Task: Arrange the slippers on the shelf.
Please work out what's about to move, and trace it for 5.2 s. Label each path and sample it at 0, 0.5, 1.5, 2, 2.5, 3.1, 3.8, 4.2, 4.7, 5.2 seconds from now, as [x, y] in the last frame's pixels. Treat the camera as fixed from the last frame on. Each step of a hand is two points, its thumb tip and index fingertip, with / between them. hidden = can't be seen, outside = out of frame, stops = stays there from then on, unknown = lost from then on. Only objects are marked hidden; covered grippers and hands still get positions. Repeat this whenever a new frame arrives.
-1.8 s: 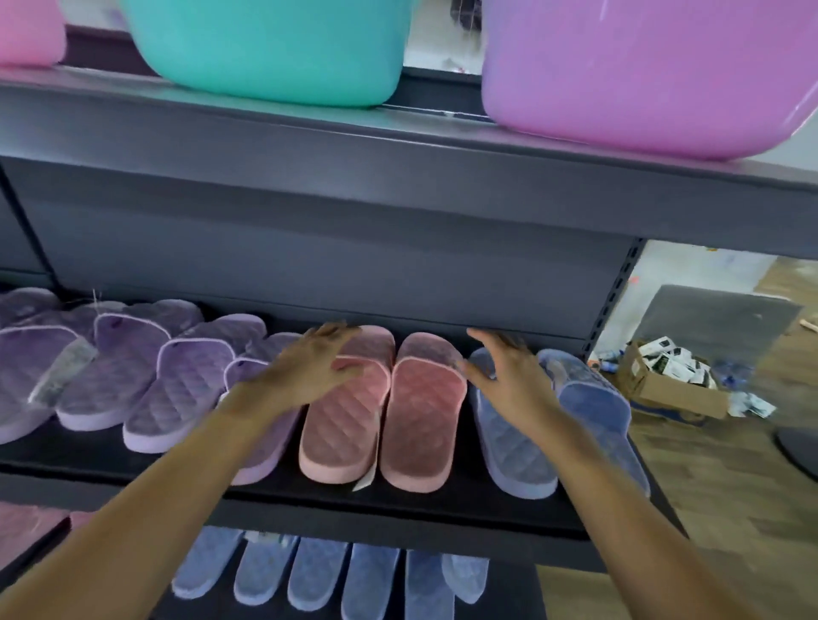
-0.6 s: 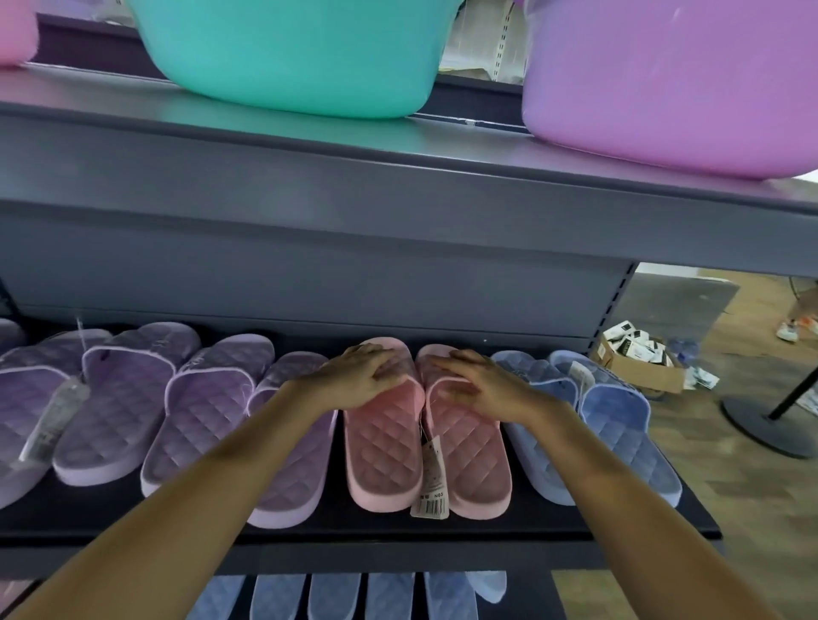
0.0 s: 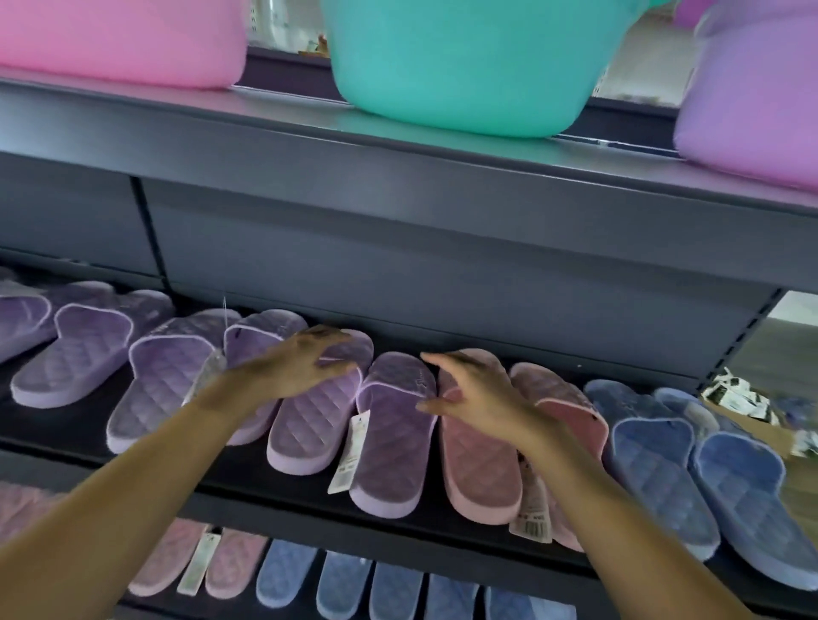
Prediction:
purple quilted slipper: [392, 435] [403, 438] [399, 419] [393, 418] [391, 411] stops
purple quilted slipper: [166, 377] [166, 377] [166, 377] [166, 377] [166, 377] [166, 377] [188, 392] [185, 379] [186, 384] [139, 363]
purple quilted slipper: [256, 364] [256, 364] [256, 364] [256, 364] [256, 364] [256, 364] [267, 387] [263, 399] [261, 398] [203, 375]
left hand: [357, 368]/[350, 346] [359, 366]/[369, 347] [350, 352]/[369, 343] [353, 358]/[370, 339] [245, 351]/[272, 321] [142, 354]/[165, 324] [186, 333]/[213, 320] [190, 335]/[219, 316] [194, 333]/[220, 320] [74, 413]/[178, 348]
right hand: [417, 400]/[423, 346] [372, 383]/[380, 356] [369, 365]/[374, 351] [369, 368]/[377, 350] [341, 363]/[362, 322] [226, 351]/[252, 316] [209, 328]/[243, 317] [221, 335]/[249, 315] [220, 334]/[247, 316] [119, 400]/[216, 340]

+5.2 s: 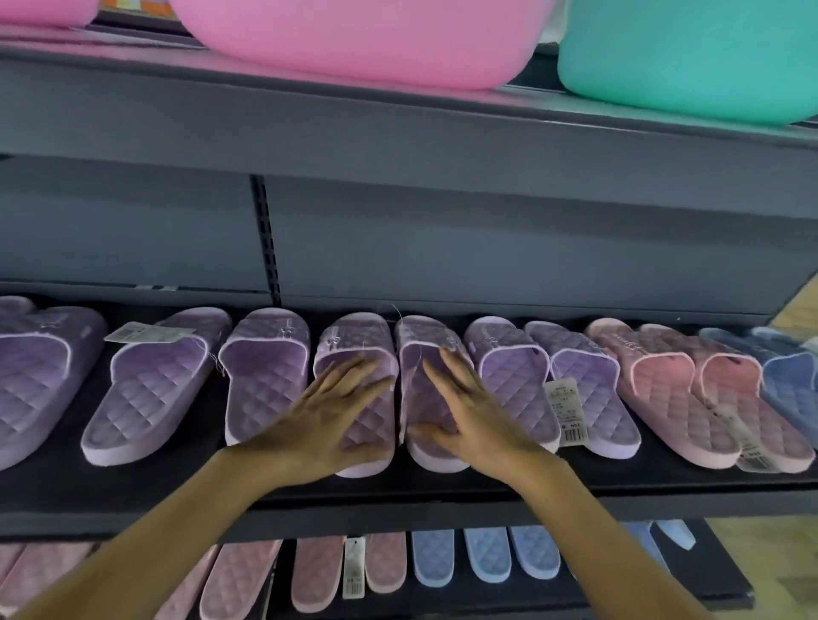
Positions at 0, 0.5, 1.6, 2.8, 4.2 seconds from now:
purple quilted slipper: [156, 386] [156, 386] [160, 378] [174, 369] [174, 375]
left hand: [389, 455]/[396, 367] [386, 461]/[392, 383] [179, 432]/[184, 363] [162, 436]/[216, 357] outside/[35, 365]
right hand: [414, 432]/[421, 352] [404, 446]/[415, 380] [224, 446]/[246, 380] [196, 420]/[250, 370] [123, 405]/[149, 347]

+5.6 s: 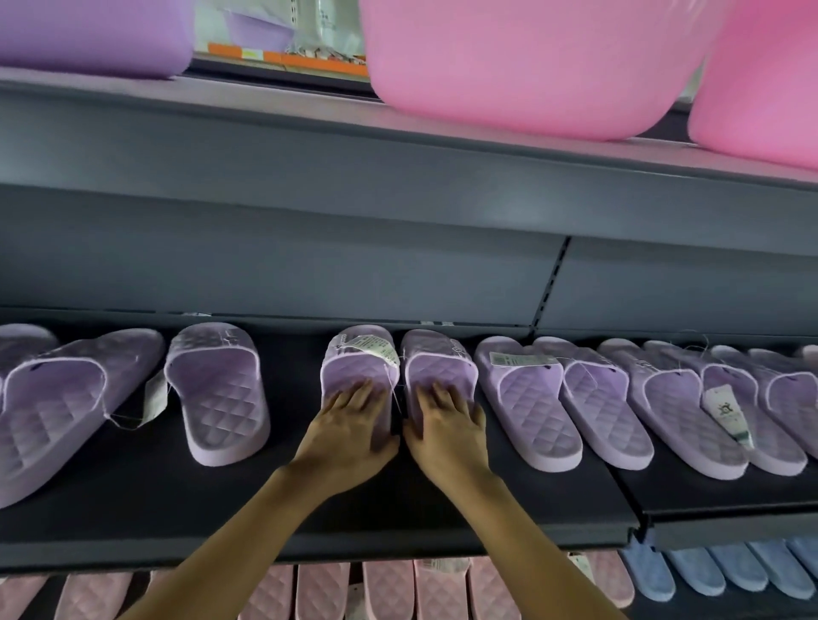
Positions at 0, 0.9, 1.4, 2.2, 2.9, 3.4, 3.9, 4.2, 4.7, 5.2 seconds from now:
purple quilted slipper: [358, 384] [367, 390] [371, 404] [362, 403] stops
purple quilted slipper: [440, 384] [444, 388] [447, 397] [442, 404] stops
purple quilted slipper: [61, 409] [61, 409] [61, 409] [47, 408] [139, 392] [168, 386] [172, 397] [172, 405] stops
purple quilted slipper: [219, 392] [219, 392] [219, 392] [208, 383] [260, 387] [263, 386] [262, 394] [269, 396] stops
left hand: [396, 435]/[385, 369] [414, 448]/[402, 401] [390, 463]/[383, 397] [83, 452]/[86, 393] [139, 446]/[188, 381] [157, 444]/[211, 380] [165, 458]/[213, 390] [162, 453]/[205, 399] outside outside
right hand: [404, 419]/[416, 374] [420, 448]/[424, 429] [422, 445]/[426, 401] [181, 440]/[199, 391] [189, 470]/[228, 432] [191, 447]/[248, 402] [195, 464]/[250, 403] [215, 455]/[247, 394] [34, 452]/[85, 401] outside

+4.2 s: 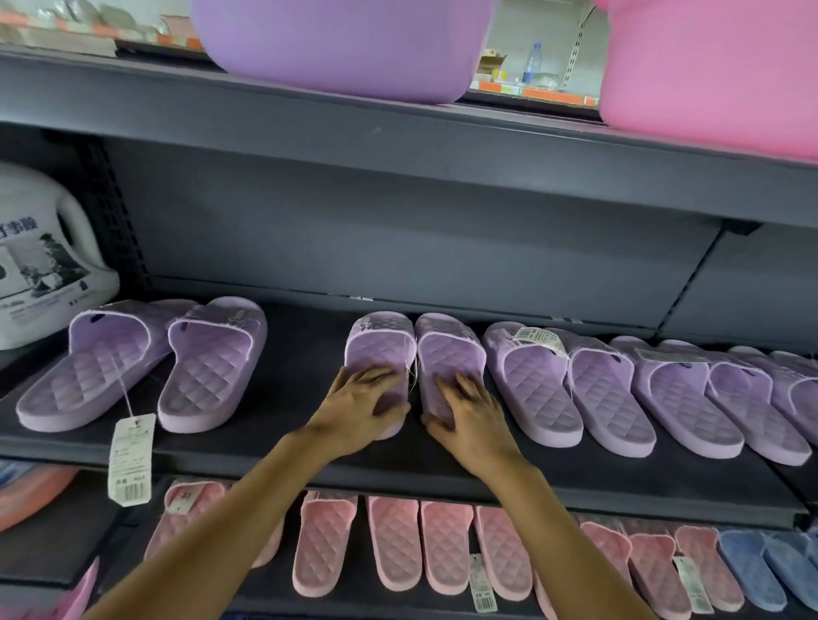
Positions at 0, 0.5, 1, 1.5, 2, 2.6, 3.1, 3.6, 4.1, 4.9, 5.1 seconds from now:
purple quilted slipper: [100, 364] [100, 364] [109, 351] [188, 352] [220, 349] [223, 351] [212, 355] stops
purple quilted slipper: [212, 364] [212, 364] [205, 355] [277, 359] [301, 356] [300, 355] [297, 359] stops
left hand: [406, 405]/[402, 369] [221, 371]/[230, 349] [116, 395]/[114, 360] [204, 383]/[203, 344] [233, 383]/[228, 344] [235, 388]/[226, 346] [204, 387]/[214, 348] [117, 517]/[122, 457] outside/[89, 554] [162, 472]/[182, 423] [140, 479]/[157, 425]
right hand: [421, 414]/[436, 367] [316, 394]/[331, 359] [112, 429]/[181, 362] [224, 420]/[245, 361] [255, 415]/[273, 358] [253, 412]/[274, 355] [255, 410]/[271, 364] [238, 538]/[233, 481] [211, 593]/[214, 546] [256, 458]/[272, 423] [252, 462]/[271, 426]

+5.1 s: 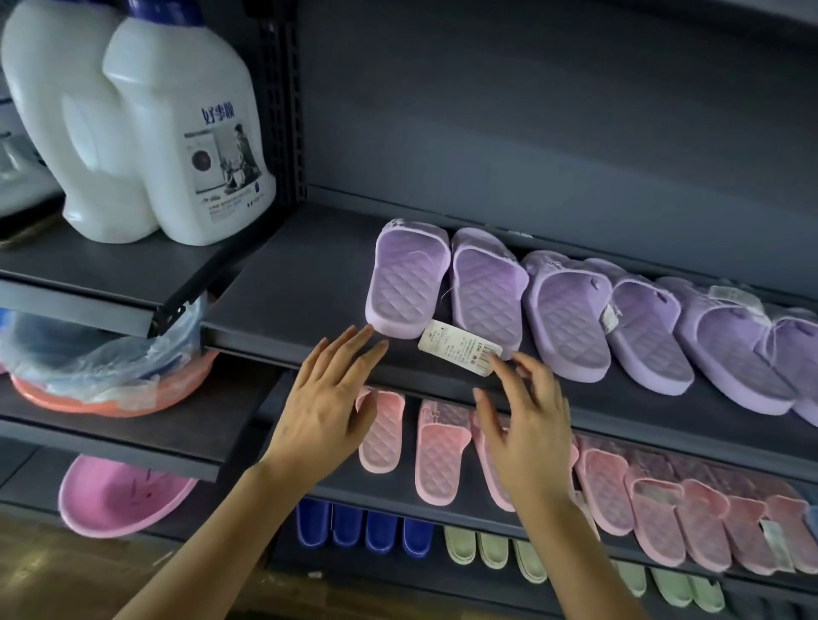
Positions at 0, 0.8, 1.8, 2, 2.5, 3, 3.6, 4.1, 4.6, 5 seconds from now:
pink quilted slipper: [326, 429] [326, 429] [319, 411] [319, 410] [317, 403] stops
pink quilted slipper: [381, 431] [381, 431] [367, 413] [366, 421] stops
pink quilted slipper: [441, 451] [441, 451] [441, 451] [441, 451] [441, 451] [443, 443] [436, 432] [434, 432] stops
pink quilted slipper: [498, 460] [498, 460] [498, 460] [498, 460] [498, 460] [496, 442] [482, 438] [482, 440] stops
left hand: [373, 388]/[381, 339] [319, 458]/[314, 422] [331, 448]/[325, 413] [331, 445]/[322, 411] [412, 472]/[406, 437] [460, 481]/[451, 440] [451, 474]/[441, 433] [455, 471]/[442, 432] [504, 486]/[497, 452] [565, 507]/[560, 468]
right hand: [482, 387]/[491, 355] [364, 460]/[375, 421] [332, 443]/[355, 409] [346, 449]/[360, 414] [471, 480]/[480, 452] [482, 472]/[492, 451] [454, 465]/[466, 439] [457, 468]/[468, 440] [538, 496]/[551, 467] [595, 517]/[608, 483]

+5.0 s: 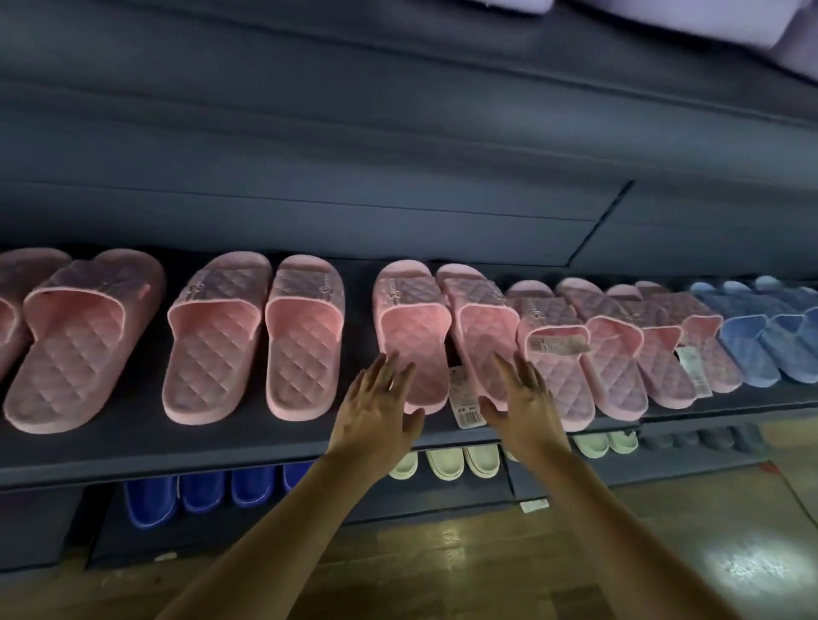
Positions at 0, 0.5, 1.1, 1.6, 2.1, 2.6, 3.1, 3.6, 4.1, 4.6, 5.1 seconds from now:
pink quilted slipper: [412, 336] [410, 335] [391, 333] [392, 333] [392, 335] [392, 335] [392, 335] [392, 335] [392, 335] [392, 335] hidden
pink quilted slipper: [483, 335] [483, 332] [463, 327] stops
pink quilted slipper with label: [552, 355] [552, 355] [552, 355] [552, 355] [552, 355] [542, 351] [532, 333] stops
pink quilted slipper: [607, 349] [607, 349] [607, 349] [607, 349] [607, 349] [607, 343] [589, 328] stops
small pink quilted slipper: [656, 348] [656, 348] [656, 348] [656, 348] [656, 348] [656, 348] [656, 348] [656, 348] [656, 348] [656, 348] [637, 342]
left hand: [424, 392]/[414, 339] [441, 414]/[423, 358] [420, 391]/[406, 340] [427, 386]/[409, 339] [558, 386]/[542, 335] [591, 422]/[555, 398] [581, 387]/[551, 341] [566, 386]/[554, 342] [603, 382]/[585, 334] [705, 379]/[693, 336] [685, 406]/[658, 371]
right hand: [477, 395]/[492, 345] [470, 407]/[475, 361] [449, 384]/[453, 353] [449, 388]/[454, 346] [608, 390]/[615, 357] [595, 398]/[612, 346] [585, 384]/[608, 325] [585, 384]/[610, 327] [643, 387]/[656, 338] [729, 391]/[741, 350] [707, 384]/[707, 343]

